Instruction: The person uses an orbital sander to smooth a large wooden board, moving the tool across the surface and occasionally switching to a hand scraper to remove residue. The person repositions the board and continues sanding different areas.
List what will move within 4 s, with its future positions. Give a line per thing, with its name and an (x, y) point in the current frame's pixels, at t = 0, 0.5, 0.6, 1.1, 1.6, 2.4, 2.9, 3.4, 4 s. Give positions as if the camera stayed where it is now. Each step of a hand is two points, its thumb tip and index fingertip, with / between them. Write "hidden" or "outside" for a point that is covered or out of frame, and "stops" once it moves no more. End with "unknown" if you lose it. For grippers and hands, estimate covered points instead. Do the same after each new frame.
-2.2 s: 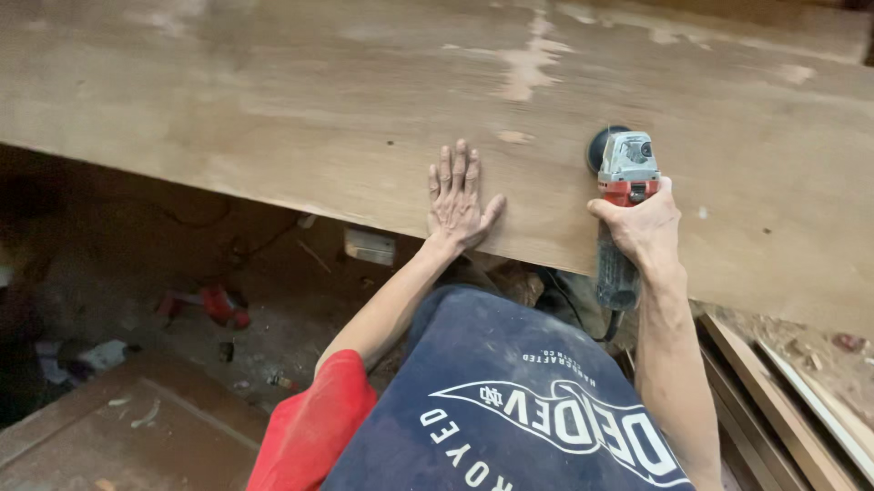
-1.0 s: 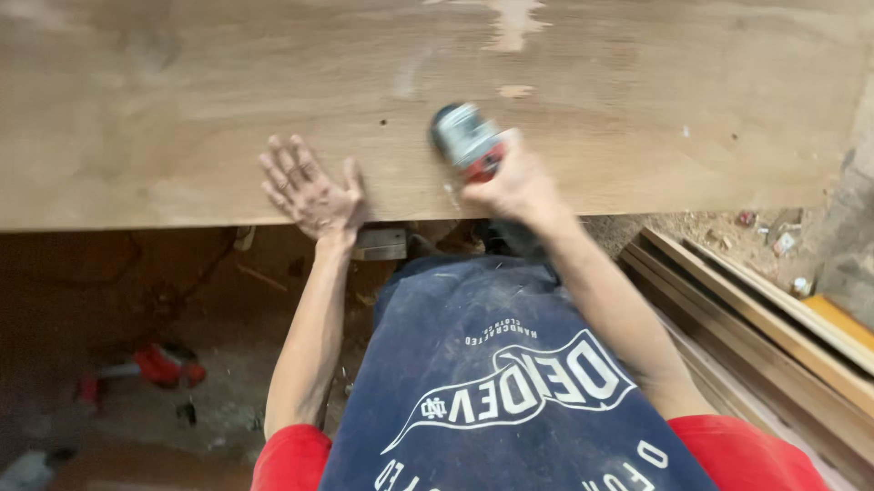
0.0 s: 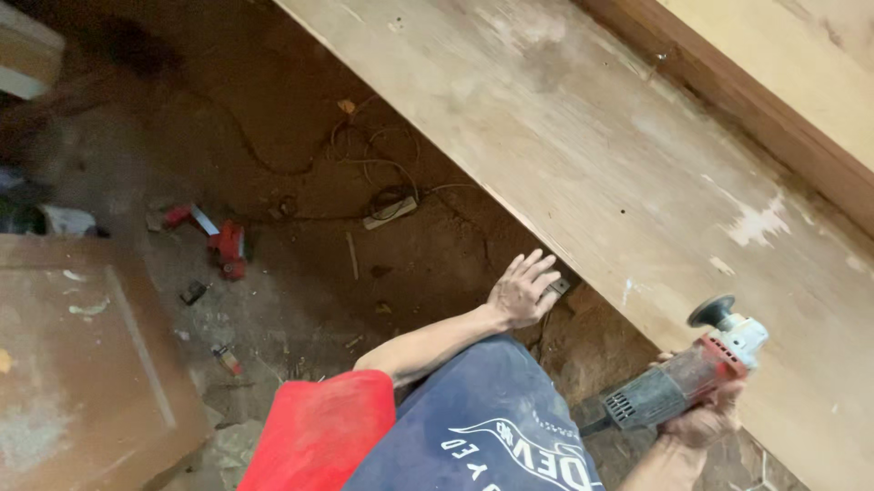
red and grey power sander: (687, 374) (629, 336) (639, 340) (639, 375) (673, 424) (694, 415) (667, 398) (667, 385) (650, 385)
large wooden board: (615, 184) (615, 184) (615, 184) (553, 184) (619, 205) (627, 164) (614, 202) (582, 261) (546, 196)
left hand: (552, 297)/(554, 274) (503, 264)/(511, 242) (510, 244)/(522, 215) (518, 219)/(555, 211) (534, 216)/(582, 212) (733, 33)/outside (713, 75)/(670, 64) (642, 173)/(604, 166) (662, 136)/(634, 119)
right hand: (742, 394)/(707, 351) (653, 331)/(625, 313) (659, 340)/(633, 319) (651, 382)/(638, 357) (688, 431)/(694, 403) (712, 434)/(725, 390) (682, 406)/(687, 375) (684, 394)/(674, 362) (681, 402)/(674, 362)

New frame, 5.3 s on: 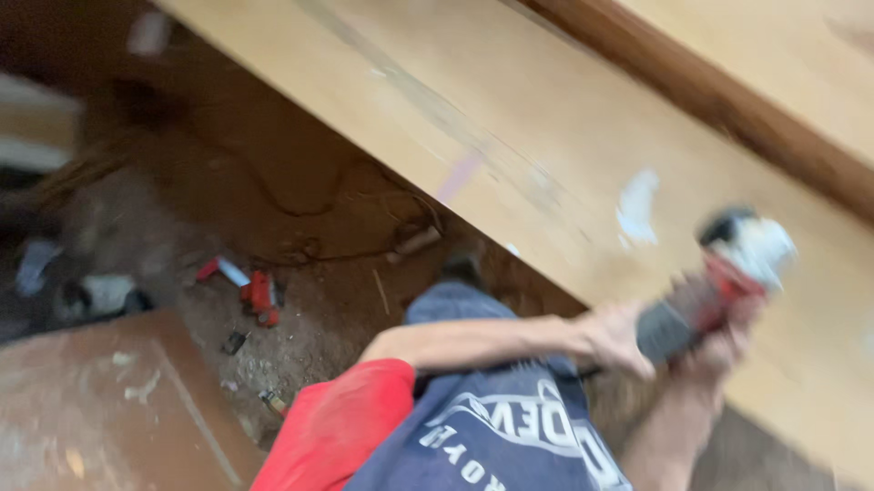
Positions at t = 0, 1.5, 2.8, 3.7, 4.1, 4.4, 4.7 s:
red and grey power sander: (707, 293) (689, 268) (666, 235) (684, 221) (691, 219) (687, 228) (680, 235)
left hand: (650, 375)/(664, 321) (583, 214)/(581, 166) (582, 214)/(582, 167) (583, 217)/(585, 167) (581, 216)/(583, 168) (583, 217)/(584, 168) (587, 220)/(589, 171)
right hand: (762, 312)/(713, 276) (666, 245)/(694, 256) (653, 216)/(690, 222) (666, 199)/(711, 199) (669, 204)/(703, 211) (670, 213)/(700, 216) (666, 218)/(714, 218)

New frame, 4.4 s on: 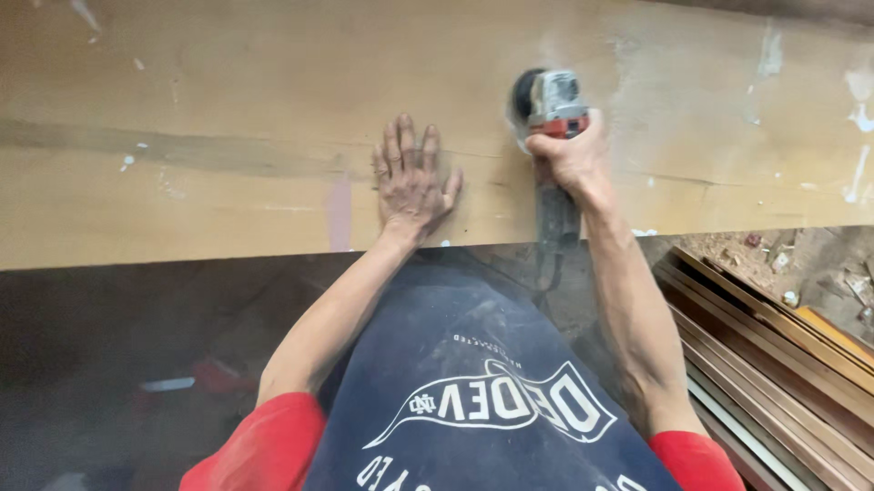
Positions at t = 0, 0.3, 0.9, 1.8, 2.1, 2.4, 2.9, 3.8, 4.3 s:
red and grey power sander: (557, 143) (555, 153) (574, 169) (592, 205) (573, 201) (566, 195) (581, 182) (580, 182) (581, 160)
right hand: (536, 138)/(563, 122) (535, 146)/(576, 116) (551, 159)/(593, 140) (555, 203)/(591, 183) (551, 194)/(590, 172) (540, 197)/(582, 159) (550, 181)/(587, 158) (550, 177)/(590, 150) (550, 153)/(592, 134)

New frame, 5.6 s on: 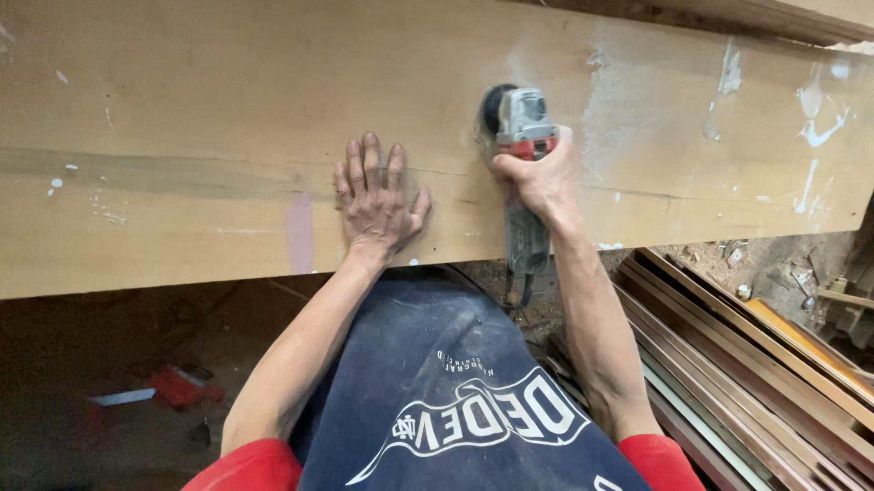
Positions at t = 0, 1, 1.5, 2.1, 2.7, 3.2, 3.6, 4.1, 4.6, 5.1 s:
red and grey power sander: (526, 164) (505, 160) (518, 166) (506, 184) (530, 172) (627, 243) (584, 293) (571, 273) (614, 212) (688, 244)
left hand: (423, 193)/(396, 147) (424, 193)/(396, 147) (425, 194)/(398, 147) (424, 196)/(395, 151) (438, 200)/(417, 153) (442, 198)/(417, 153) (454, 206)/(431, 159) (455, 222)/(438, 172) (467, 232)/(454, 177) (514, 229)/(499, 178)
right hand: (497, 164)/(542, 136) (488, 162)/(532, 132) (494, 159)/(537, 128) (485, 178)/(537, 139) (498, 166)/(547, 138) (616, 230)/(632, 225) (577, 286)/(603, 275) (564, 265)/(591, 252) (607, 202)/(629, 193) (681, 231)/(696, 229)

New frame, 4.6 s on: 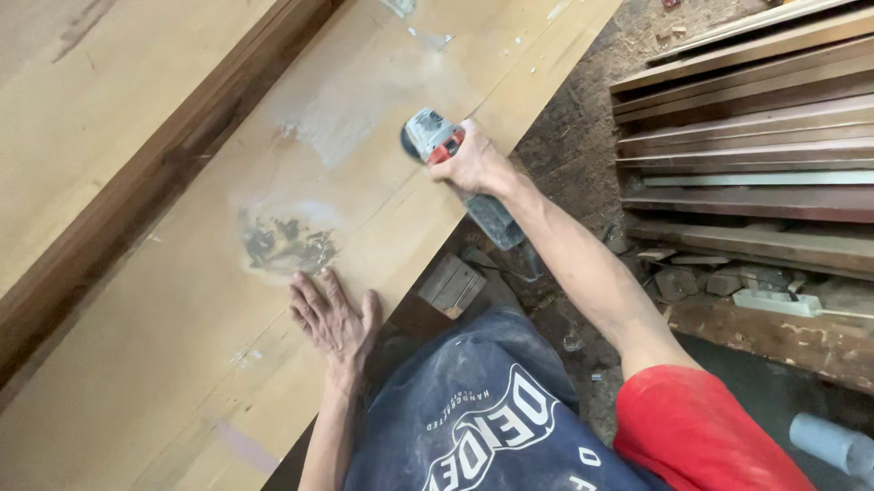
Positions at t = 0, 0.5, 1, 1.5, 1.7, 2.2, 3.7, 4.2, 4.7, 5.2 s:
red and grey power sander: (456, 166) (557, 110) (573, 128) (499, 164) (522, 115) (535, 67) (527, 72) (583, 19) (626, 50) (604, 100)
large wooden board: (280, 259) (280, 259) (280, 259) (280, 259) (280, 259) (280, 259) (367, 105) (408, 176) stops
left hand: (370, 295)/(322, 270) (407, 252)/(357, 231) (407, 233)/(355, 212) (409, 226)/(359, 206) (403, 226)/(353, 206) (520, 137)/(490, 121) (576, 78)/(520, 83) (629, 35)/(567, 38) (645, 130)/(593, 95) (637, 164)/(578, 134)
right hand: (433, 174)/(458, 133) (532, 114)/(556, 84) (548, 140)/(571, 99) (484, 164)/(507, 118) (495, 117)/(514, 95) (568, 34)/(529, 26) outside outside (663, 31)/(627, 20) (631, 88)/(604, 76)

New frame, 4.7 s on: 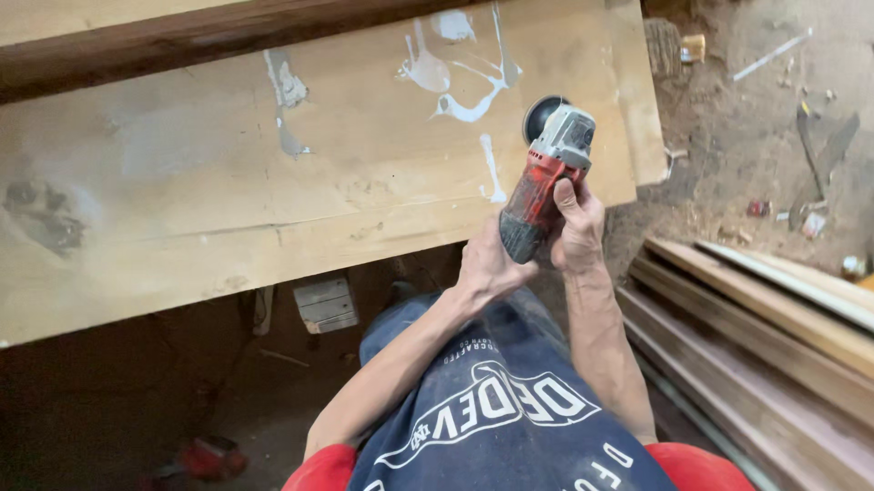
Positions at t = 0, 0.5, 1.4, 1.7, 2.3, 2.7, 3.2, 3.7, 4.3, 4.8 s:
red and grey power sander: (544, 180) (505, 212) (559, 219) (616, 213) (549, 238) (539, 224) (543, 219) (541, 206) (556, 188) (571, 223)
left hand: (531, 261)/(507, 205) (509, 287)/(476, 231) (405, 188)/(371, 153) (406, 193)/(373, 157) (403, 197)/(369, 161) (406, 198)/(373, 163) (407, 200)/(373, 164) (409, 203)/(377, 166) (405, 203)/(374, 169) (417, 189)/(386, 154)
right hand: (568, 179)/(556, 155) (517, 211)/(518, 192) (538, 220)/(574, 195) (585, 209)/(607, 193) (522, 242)/(558, 214) (519, 226)/(545, 207) (516, 218)/(548, 199) (514, 196)/(542, 183) (523, 181)/(543, 163) (548, 224)/(584, 199)

